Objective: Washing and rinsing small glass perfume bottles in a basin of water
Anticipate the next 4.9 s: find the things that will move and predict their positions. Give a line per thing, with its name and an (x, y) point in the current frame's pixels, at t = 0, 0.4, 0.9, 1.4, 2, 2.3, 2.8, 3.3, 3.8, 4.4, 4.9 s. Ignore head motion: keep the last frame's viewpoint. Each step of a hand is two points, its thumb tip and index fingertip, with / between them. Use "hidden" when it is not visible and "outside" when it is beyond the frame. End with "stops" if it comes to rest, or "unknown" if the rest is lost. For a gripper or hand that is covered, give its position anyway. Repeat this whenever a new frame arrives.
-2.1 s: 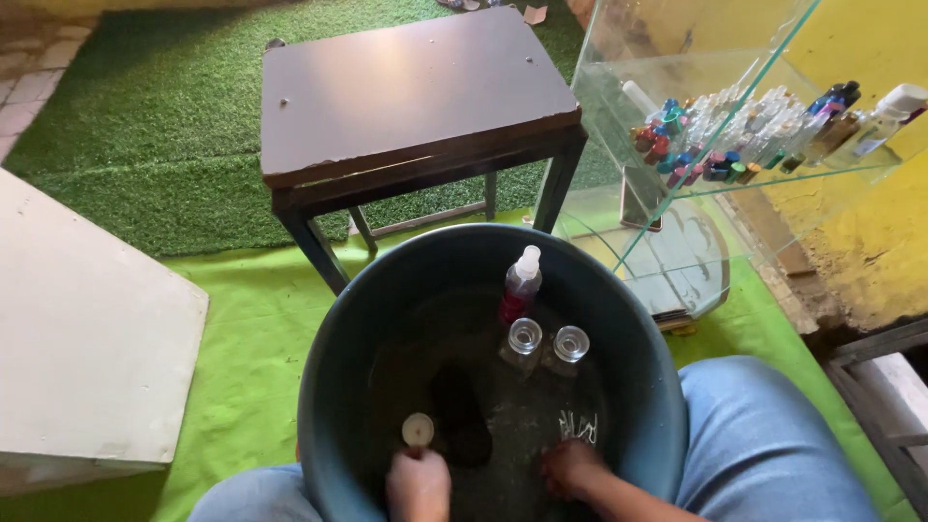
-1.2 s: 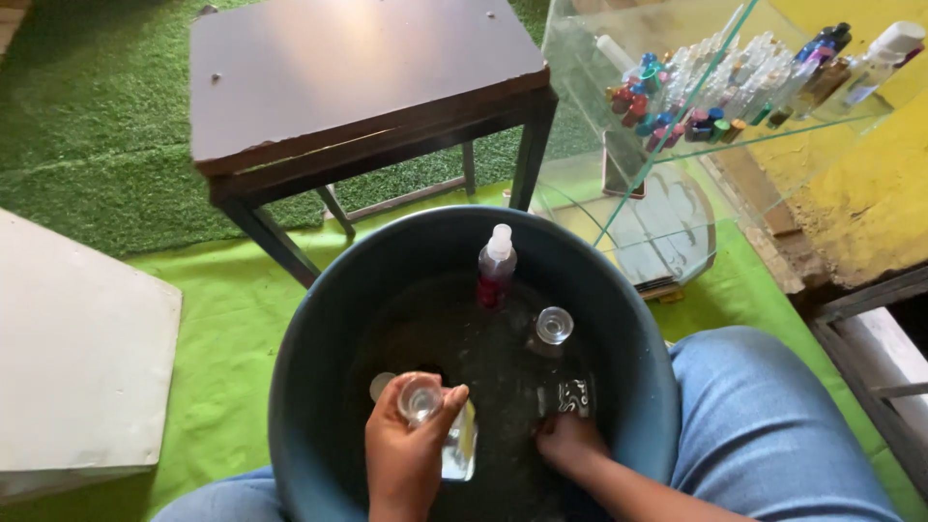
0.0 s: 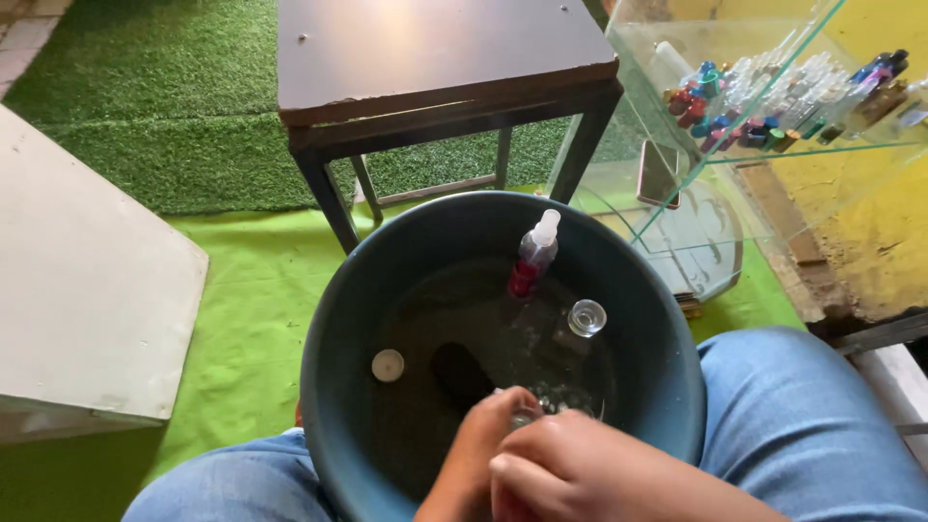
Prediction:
clear glass perfume bottle with yellow label: (522, 432) (532, 451) (498, 429) (472, 395) (478, 411) (492, 417) (470, 375) (449, 369) (397, 350) (402, 333) (436, 351)
left hand: (526, 434)/(537, 420) (558, 422)/(556, 409) (523, 389)/(510, 382) (473, 362)/(460, 361) (494, 362)/(500, 325) (524, 392)/(550, 404) (458, 323)/(479, 350) (450, 323)/(467, 352) (404, 304)/(399, 317) (408, 325)/(395, 320) (433, 318)/(427, 317)
right hand: (507, 470)/(515, 511) (561, 451)/(526, 421) (533, 412)/(514, 367) (493, 460)/(490, 373) (527, 488)/(491, 462) (558, 496)/(507, 492) (483, 441)/(504, 371) (480, 429)/(485, 440) (499, 457)/(490, 454) (546, 451)/(540, 468) (433, 450)/(465, 480)

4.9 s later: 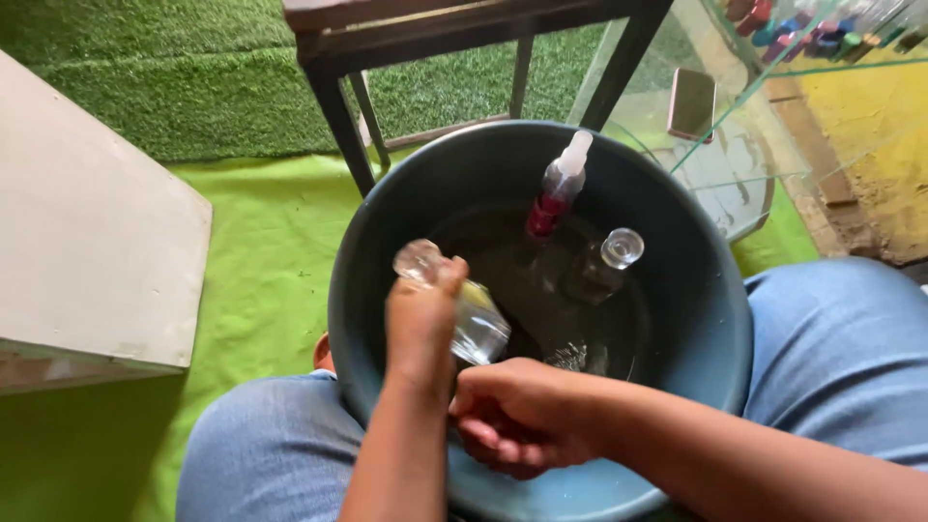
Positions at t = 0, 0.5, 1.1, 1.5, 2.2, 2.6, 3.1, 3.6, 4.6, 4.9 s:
clear glass perfume bottle with yellow label: (457, 307) (586, 357) (493, 369) (520, 373) (525, 362) (485, 371) (520, 383) (541, 413) (539, 433) (556, 456)
left hand: (459, 267)/(453, 267) (544, 319)/(547, 327) (443, 302)/(470, 317) (477, 312)/(493, 329) (524, 346)/(525, 330) (501, 361)/(484, 359) (544, 393)/(520, 367) (536, 405)/(520, 373) (536, 398)/(540, 387) (569, 450)/(561, 418)
right hand: (465, 403)/(502, 432) (511, 435)/(555, 463) (525, 421)/(513, 349) (550, 424)/(551, 337) (546, 402)/(546, 403) (595, 402)/(568, 398) (598, 395)/(600, 386) (606, 429)/(577, 412) (609, 452)/(538, 410) (601, 444)/(552, 405)

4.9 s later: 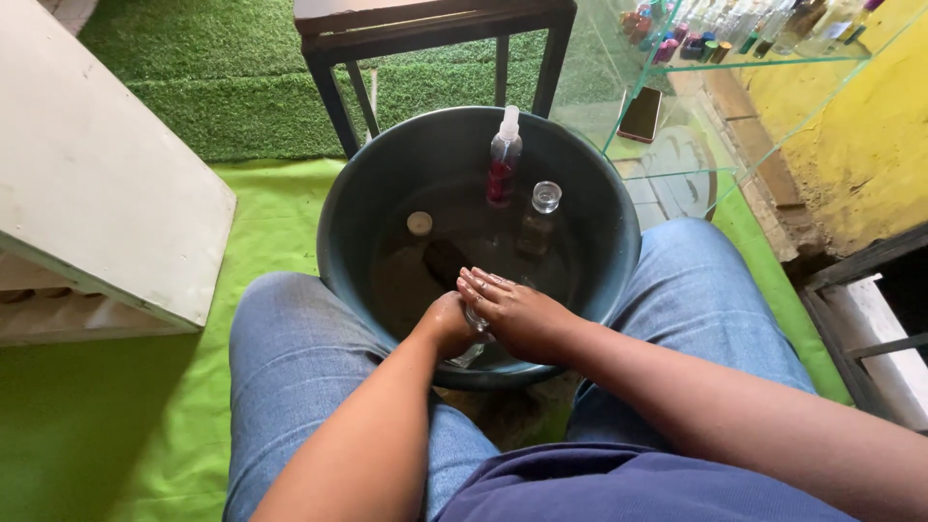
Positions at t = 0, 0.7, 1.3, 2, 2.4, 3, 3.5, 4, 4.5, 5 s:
clear glass perfume bottle with yellow label: (471, 336) (488, 321) (490, 332) (496, 326) (491, 337) (483, 324) (483, 283) (452, 250) (513, 295) (471, 285)
left hand: (483, 335)/(484, 321) (487, 327)/(495, 323) (483, 323)/(481, 311) (487, 315)/(482, 317) (465, 302)/(485, 333) (485, 296)/(515, 328) (501, 272)/(511, 291) (483, 255)/(485, 267) (490, 320)/(482, 307) (490, 248)/(500, 244)
right hand: (501, 323)/(462, 287) (496, 330)/(481, 298) (493, 339)/(483, 306) (489, 321)/(492, 304) (500, 334)/(480, 316) (494, 328)/(485, 310) (495, 306)/(499, 279) (478, 292)/(478, 224) (511, 260)/(515, 270) (486, 266)/(470, 308)

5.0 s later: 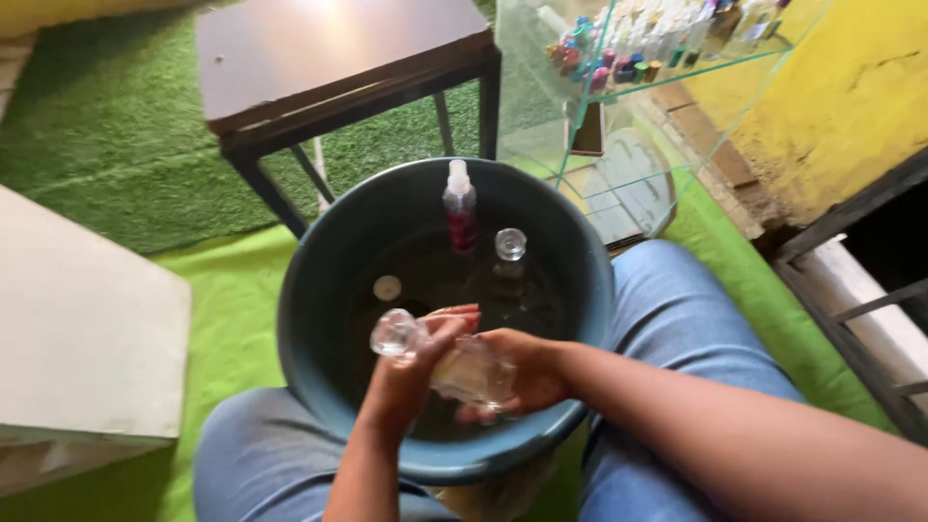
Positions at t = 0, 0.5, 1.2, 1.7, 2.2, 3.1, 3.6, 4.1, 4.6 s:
clear glass perfume bottle with yellow label: (452, 362) (365, 331) (349, 311) (353, 306) (363, 314) (389, 343) (392, 344) (403, 367) (440, 355)
dark oblong object: (432, 330) (432, 330) (432, 330) (426, 278) (423, 289) stops
left hand: (463, 330)/(474, 318) (366, 293)/(362, 302) (353, 276)/(348, 287) (357, 271)/(356, 282) (378, 273)/(370, 290) (414, 309)/(425, 337) (414, 313)/(422, 334) (410, 323)/(418, 333) (445, 310)/(439, 335)
right hand: (465, 333)/(457, 380) (530, 349)/(528, 360) (441, 364)/(442, 383) (432, 308)/(420, 315) (529, 392)/(541, 399) (373, 348)/(381, 374) (413, 384)/(387, 336) (414, 407)/(395, 319) (450, 410)/(439, 385)

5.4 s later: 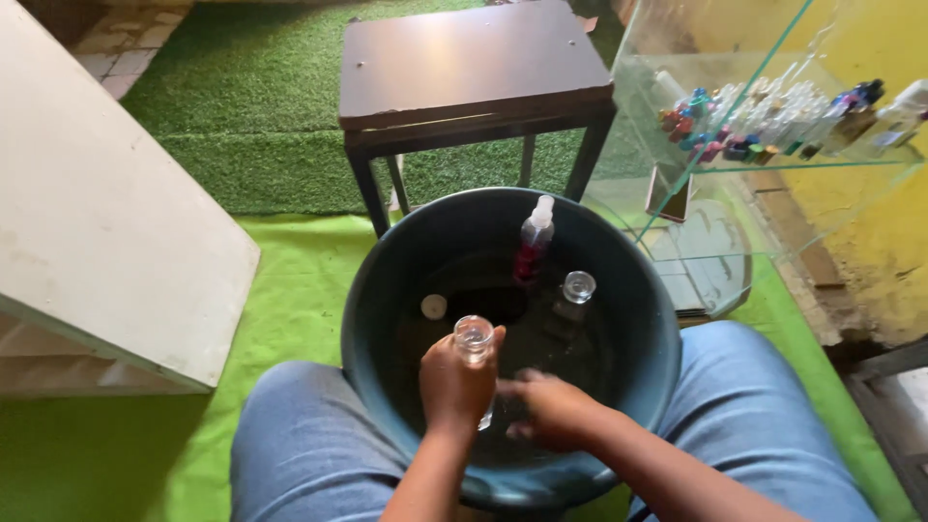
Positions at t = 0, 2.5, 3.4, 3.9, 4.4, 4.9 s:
clear glass perfume bottle with yellow label: (477, 374) outside outside outside hidden hidden
right hand: (515, 438)/(502, 392) outside outside outside (598, 273)/(620, 236) (583, 320)/(575, 293)

